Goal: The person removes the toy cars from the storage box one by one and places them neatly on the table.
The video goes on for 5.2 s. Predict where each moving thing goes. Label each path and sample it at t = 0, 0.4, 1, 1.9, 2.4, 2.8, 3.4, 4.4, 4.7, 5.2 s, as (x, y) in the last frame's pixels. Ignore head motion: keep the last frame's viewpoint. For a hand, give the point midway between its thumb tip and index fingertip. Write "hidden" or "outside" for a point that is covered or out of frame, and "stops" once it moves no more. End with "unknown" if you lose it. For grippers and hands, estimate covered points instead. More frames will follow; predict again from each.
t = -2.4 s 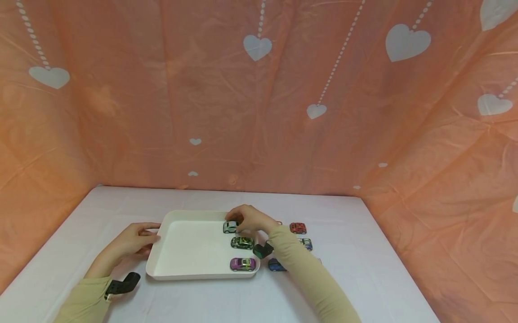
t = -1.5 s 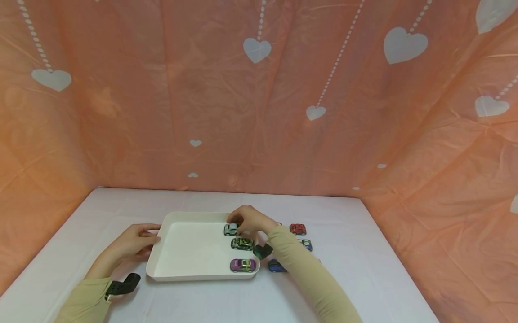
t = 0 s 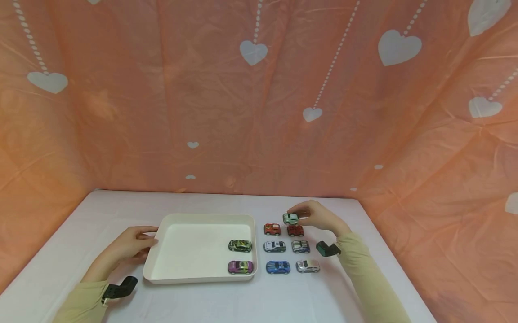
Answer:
pale mint-green toy car: (291, 219) (308, 223) (315, 230) stops
right hand: (288, 219) (306, 224) (314, 230) (316, 230) (312, 223) (298, 221) (262, 225) (233, 240) (231, 243) (223, 242)

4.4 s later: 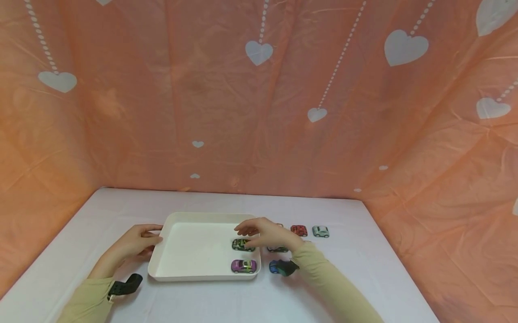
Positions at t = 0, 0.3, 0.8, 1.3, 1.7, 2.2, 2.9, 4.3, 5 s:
black and green toy car: (243, 244) (242, 244) (234, 244) (231, 244) (231, 243) (231, 244) (232, 244) (250, 231) (281, 235)
right hand: (237, 239) (234, 242) (226, 241) (224, 242) (226, 243) (227, 245) (228, 245) (246, 232) (277, 237)

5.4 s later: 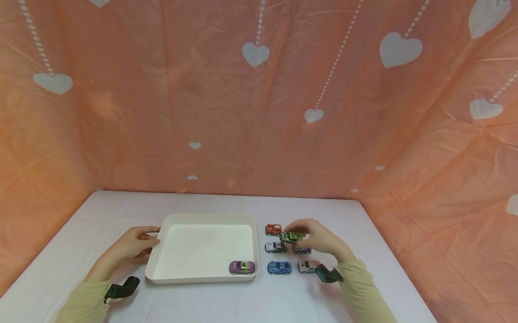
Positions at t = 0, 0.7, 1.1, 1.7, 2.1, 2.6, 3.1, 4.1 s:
black and green toy car: (291, 237) (323, 245) (329, 246) stops
right hand: (288, 239) (318, 247) (324, 248) (325, 249) (324, 249) (323, 247) (314, 235) (255, 244)

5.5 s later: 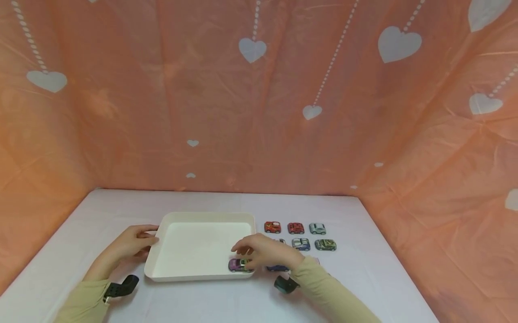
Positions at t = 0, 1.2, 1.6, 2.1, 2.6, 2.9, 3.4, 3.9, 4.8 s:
purple and lime toy car: (240, 265) (239, 262) (239, 262) (239, 257) (250, 246) (267, 240) (303, 244) (325, 254) (334, 261)
right hand: (235, 261) (234, 266) (233, 267) (232, 260) (243, 248) (259, 243) (293, 248) (316, 256) (328, 262)

